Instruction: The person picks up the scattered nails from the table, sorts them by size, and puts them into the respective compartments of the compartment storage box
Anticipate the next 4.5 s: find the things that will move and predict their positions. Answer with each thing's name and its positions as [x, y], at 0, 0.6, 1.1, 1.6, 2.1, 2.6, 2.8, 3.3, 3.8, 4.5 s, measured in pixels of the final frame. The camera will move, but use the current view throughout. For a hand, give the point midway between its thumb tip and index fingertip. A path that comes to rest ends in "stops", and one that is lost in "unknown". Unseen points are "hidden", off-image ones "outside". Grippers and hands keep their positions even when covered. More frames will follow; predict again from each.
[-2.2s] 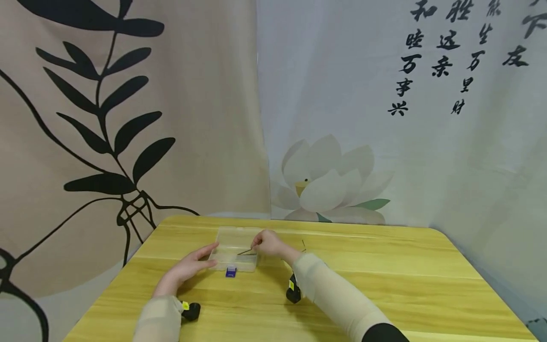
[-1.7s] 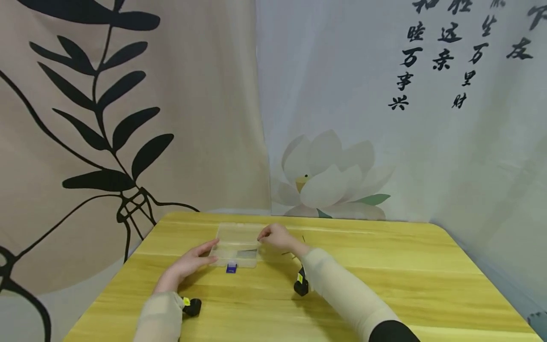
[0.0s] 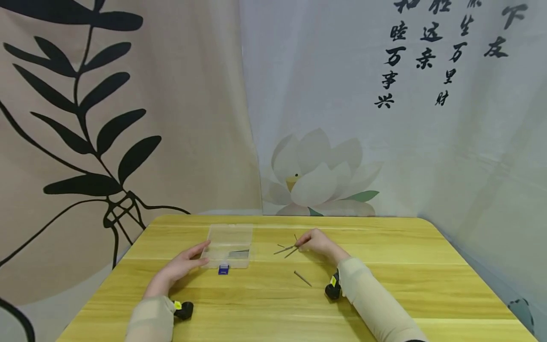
long dark nail: [291, 253] [295, 258] [298, 260] [299, 258] [300, 252] [301, 240] [301, 239] [301, 240] [295, 238] [267, 237]
right hand: [292, 247] [295, 249] [301, 255] [302, 254] [304, 249] [304, 238] [305, 236] [305, 238] [298, 236] [270, 233]

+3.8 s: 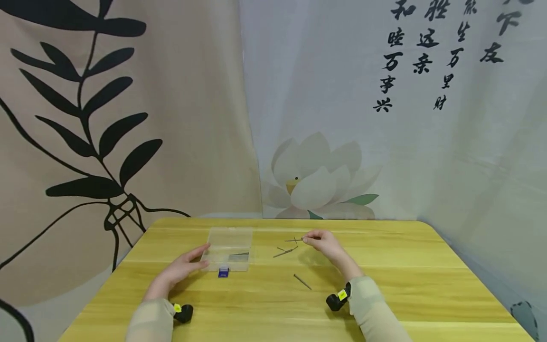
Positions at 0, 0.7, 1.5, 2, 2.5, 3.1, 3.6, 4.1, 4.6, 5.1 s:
long dark nail: [295, 240] [267, 239] [236, 246] [233, 250] [239, 253] [239, 253] [239, 253] hidden hidden hidden
right hand: [298, 238] [270, 235] [237, 243] [234, 248] [238, 241] [275, 239] [291, 252] [291, 249] [285, 250] [286, 251]

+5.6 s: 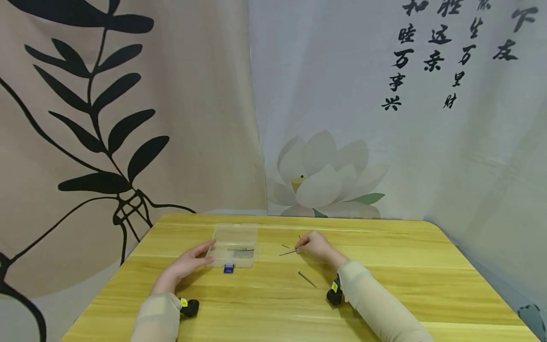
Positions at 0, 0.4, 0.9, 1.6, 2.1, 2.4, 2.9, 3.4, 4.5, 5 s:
long dark nail: [288, 253] [291, 245] [296, 246] [297, 246] [293, 240] [281, 238] [254, 239] [244, 238] [234, 250] [238, 250]
right hand: [291, 249] [294, 243] [300, 247] [301, 246] [296, 240] [283, 237] [259, 237] [246, 236] [234, 248] [252, 244]

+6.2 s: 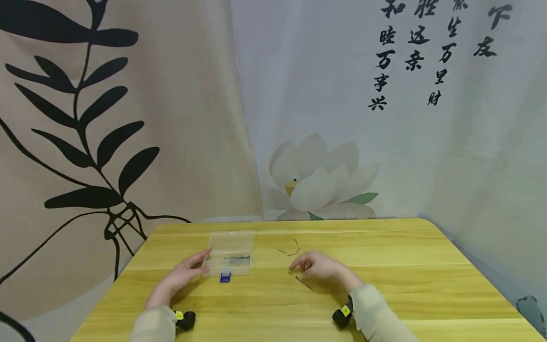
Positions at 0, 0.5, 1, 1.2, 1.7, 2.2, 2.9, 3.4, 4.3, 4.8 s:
long dark nail: [304, 284] [304, 284] [305, 287] [306, 287] [303, 282] [303, 274] [310, 248] [312, 244] [262, 248] [243, 246]
right hand: [291, 273] [290, 280] [293, 281] [296, 278] [303, 276] [305, 269] [311, 246] [313, 242] [265, 245] [244, 243]

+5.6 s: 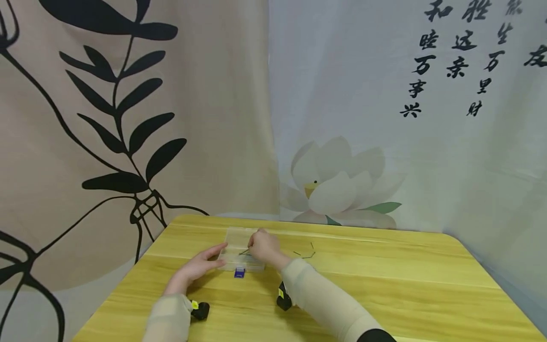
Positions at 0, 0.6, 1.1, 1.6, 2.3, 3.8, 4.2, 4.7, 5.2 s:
right hand: [247, 249] [256, 240] [285, 233] [306, 235] [307, 241] [310, 245] [312, 244] [317, 245] [321, 250]

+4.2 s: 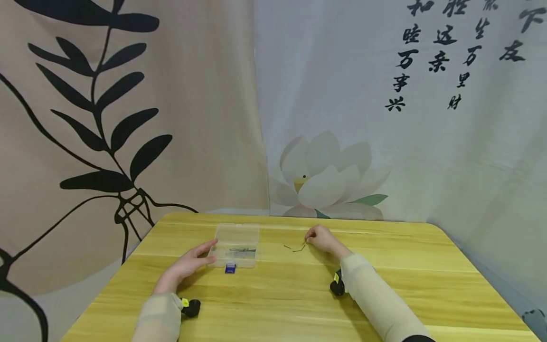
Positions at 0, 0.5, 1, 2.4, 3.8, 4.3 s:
short dark nail: [305, 240] [308, 240] [310, 243] [303, 241] [251, 249] [246, 252]
right hand: [302, 239] [306, 239] [309, 244] [301, 243] [248, 249] [245, 255]

